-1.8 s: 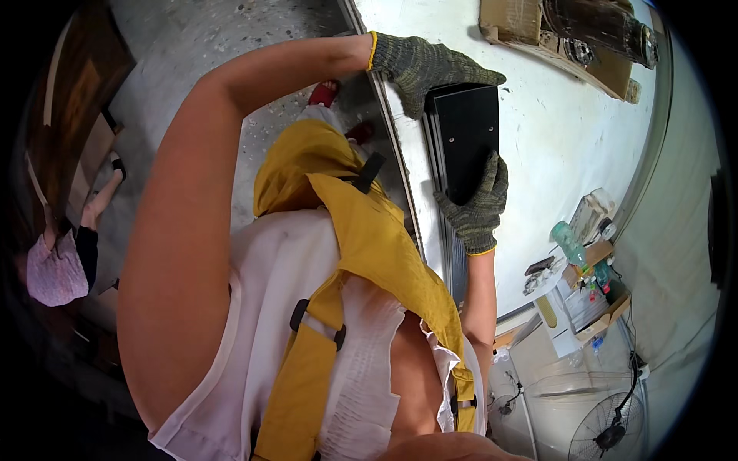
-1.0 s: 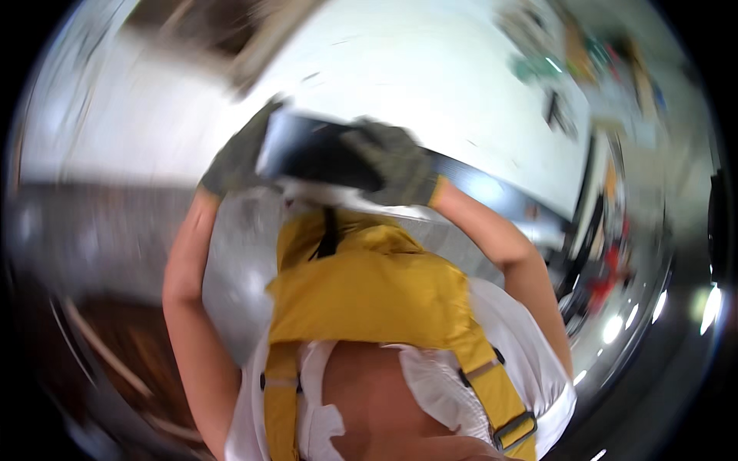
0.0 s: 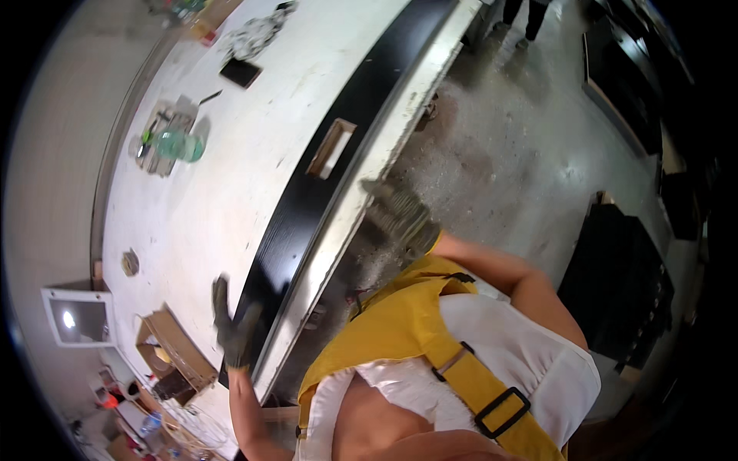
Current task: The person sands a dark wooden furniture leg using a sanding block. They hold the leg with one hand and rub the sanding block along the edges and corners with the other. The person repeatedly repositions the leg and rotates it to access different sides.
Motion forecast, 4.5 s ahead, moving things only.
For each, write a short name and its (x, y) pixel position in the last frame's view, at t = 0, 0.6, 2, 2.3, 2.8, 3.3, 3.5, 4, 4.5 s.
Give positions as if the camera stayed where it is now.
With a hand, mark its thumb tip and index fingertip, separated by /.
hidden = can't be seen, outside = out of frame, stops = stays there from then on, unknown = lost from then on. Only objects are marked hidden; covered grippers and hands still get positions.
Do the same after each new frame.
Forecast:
stack of long black wooden boards: (329, 156) (329, 156) (329, 156) (329, 156) (329, 156) (406, 36) (400, 44) (406, 28) (407, 30)
left hand: (258, 311)/(223, 280) (364, 98)/(342, 60) (388, 54)/(364, 19) (402, 50)/(380, 17) (404, 42)/(377, 17) (409, 28)/(402, 27) (407, 27)/(400, 27) (400, 24)/(395, 31) (401, 28)/(392, 34)
right hand: (371, 211)/(367, 185) (428, 210)/(424, 194) (500, 134)/(496, 129) (493, 122)/(491, 121) (470, 88)/(463, 87) (425, 56)/(432, 47) (421, 46)/(426, 48) (421, 38)/(421, 49) (429, 35)/(429, 51)

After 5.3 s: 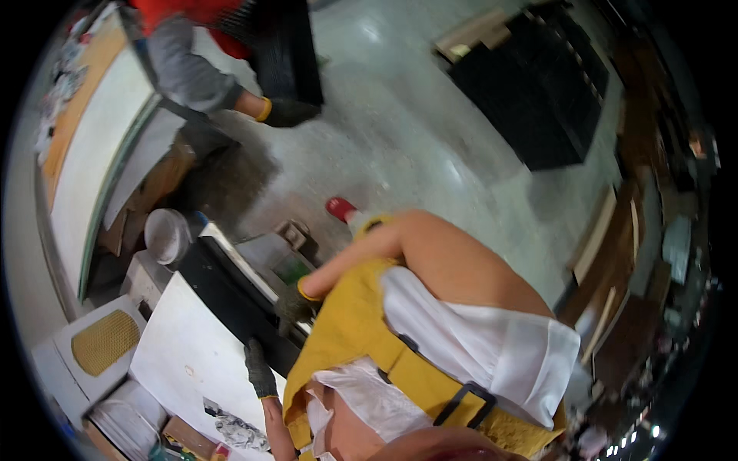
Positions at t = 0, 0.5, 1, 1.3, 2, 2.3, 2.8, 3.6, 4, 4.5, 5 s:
stack of long black wooden boards: (244, 309) (249, 311) (243, 304) (243, 303) (241, 303) (241, 305) (248, 310) (259, 312) (278, 348) (273, 343) (281, 363)
left hand: (259, 350)/(256, 340) (261, 347)/(255, 333) (257, 345)/(252, 333) (254, 348)/(249, 336) (253, 348)/(248, 335) (251, 349)/(246, 337) (258, 351)/(255, 339) (264, 345)/(259, 329) (251, 330)/(241, 322) (249, 321)/(243, 315) (248, 321)/(243, 315)
right hand: (286, 340)/(294, 326) (290, 328)/(299, 318) (294, 328)/(284, 320) (294, 323)/(288, 318) (304, 310)/(286, 317) (302, 313)/(289, 317) (310, 322)/(298, 313) (296, 309)/(298, 308) (285, 305)/(278, 289) (275, 325)/(276, 289) (265, 327)/(264, 306)

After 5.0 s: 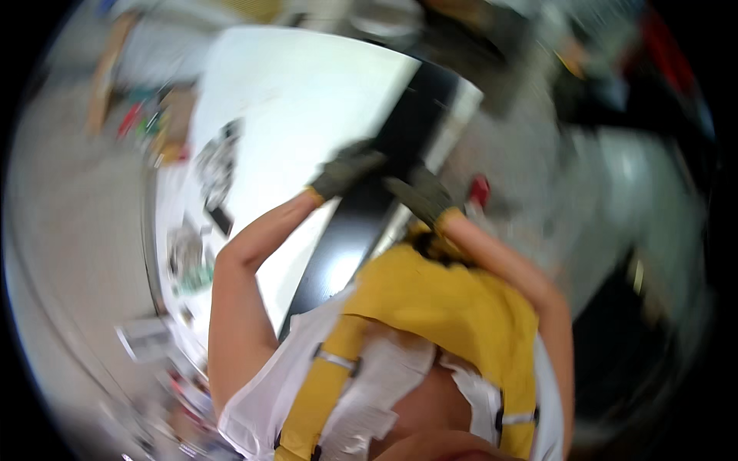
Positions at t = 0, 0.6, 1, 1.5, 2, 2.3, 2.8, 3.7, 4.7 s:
stack of long black wooden boards: (360, 213) (347, 234) (407, 171) (331, 257) (356, 206) (398, 164) (400, 160) (396, 182) (377, 193)
left hand: (388, 157)/(384, 145) (408, 151)/(395, 134) (397, 146)/(395, 134) (268, 115)/(260, 99) (241, 101)/(226, 100) (390, 124)/(388, 103) (396, 126)/(402, 116) (425, 119)/(402, 91) (403, 208)/(378, 153)
right hand: (393, 182)/(406, 169) (412, 180)/(424, 165) (400, 181)/(418, 181) (404, 178)/(419, 164) (399, 185)/(418, 165) (395, 183)/(429, 166) (400, 164)/(429, 153) (416, 155)/(444, 142) (452, 86)/(467, 78)

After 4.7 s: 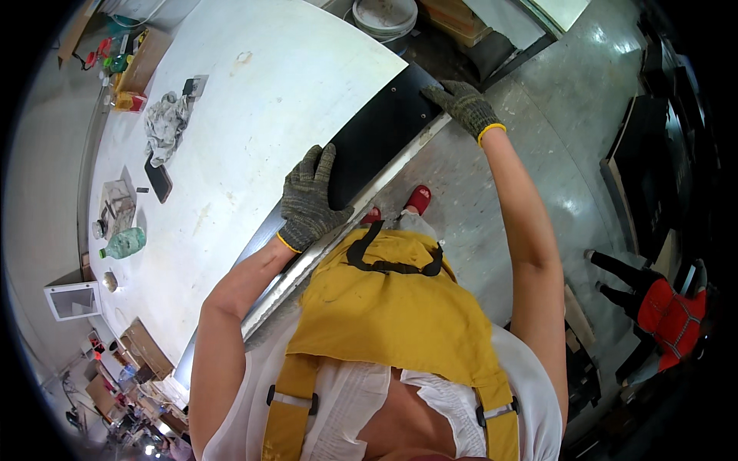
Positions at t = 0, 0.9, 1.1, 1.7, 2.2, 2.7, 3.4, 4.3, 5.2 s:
stack of long black wooden boards: (323, 190) (329, 181) (329, 188) (353, 175) (361, 157) (361, 154) (343, 163) (267, 275) (324, 205)
left hand: (346, 208)/(330, 146) (343, 200)/(314, 141) (353, 135)/(339, 106) (384, 105)/(373, 95) (370, 116)/(367, 98) (373, 153)/(350, 95) (368, 188)/(338, 129) (390, 177)/(367, 125) (352, 172)/(345, 142)
right hand: (423, 92)/(439, 85) (425, 96)/(440, 84) (411, 141)/(424, 127) (382, 137)/(417, 125) (380, 155)/(419, 129) (437, 141)/(443, 120) (428, 108)/(408, 98) (459, 80)/(456, 83) (424, 172)/(424, 154)

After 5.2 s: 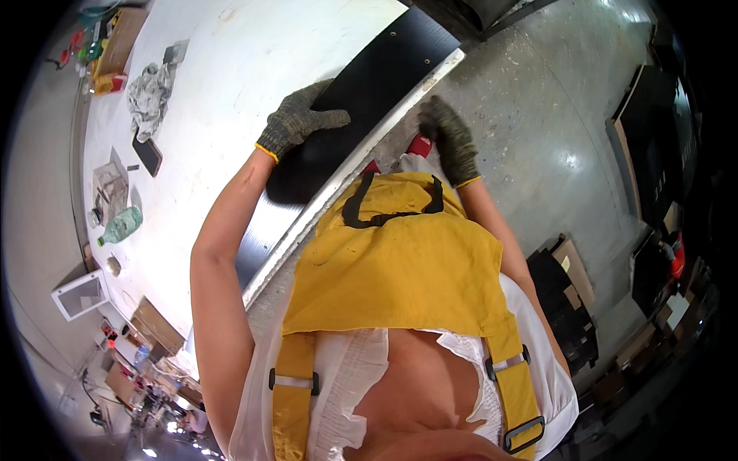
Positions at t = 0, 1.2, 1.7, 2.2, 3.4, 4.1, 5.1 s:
stack of long black wooden boards: (317, 156) (336, 145) (362, 114) (356, 100) (345, 114) (256, 236) (226, 289)
left hand: (345, 120)/(337, 88) (369, 106)/(361, 77) (365, 159)/(340, 93) (347, 150)/(333, 86) (387, 102)/(365, 41) (389, 109)/(349, 65) (229, 245)/(218, 242)
right hand: (424, 118)/(423, 99) (409, 91)/(404, 91) (454, 59)/(449, 54) (432, 39)/(430, 32) (424, 61)/(446, 35) (407, 8)/outside (262, 197)/(254, 186)

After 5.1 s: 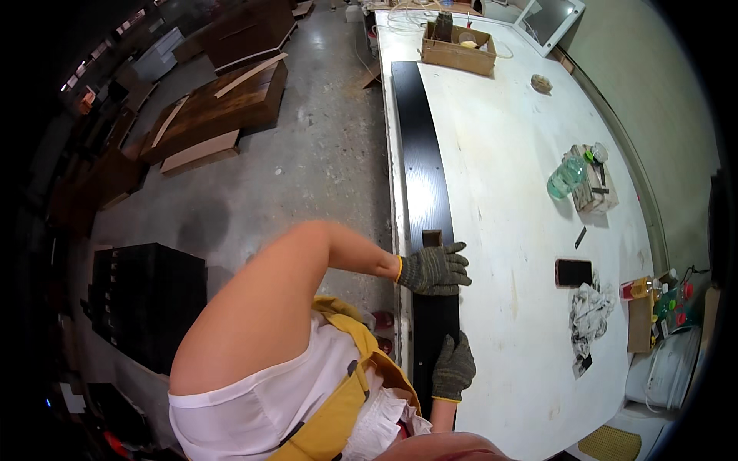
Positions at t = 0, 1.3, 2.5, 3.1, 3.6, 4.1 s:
stack of long black wooden boards: (431, 225) (442, 174) (442, 147) (445, 157) (432, 147) (424, 132)
left hand: (455, 290)/(468, 282) (413, 117)/(405, 119) (413, 94)/(405, 97) (416, 99)/(404, 98) (410, 95)/(401, 96) (401, 72)/(405, 74)
right hand: (450, 343)/(462, 338) (464, 136)/(457, 159) (446, 94)/(447, 104) (453, 115)/(452, 116) (438, 99)/(440, 103) (417, 82)/(434, 80)

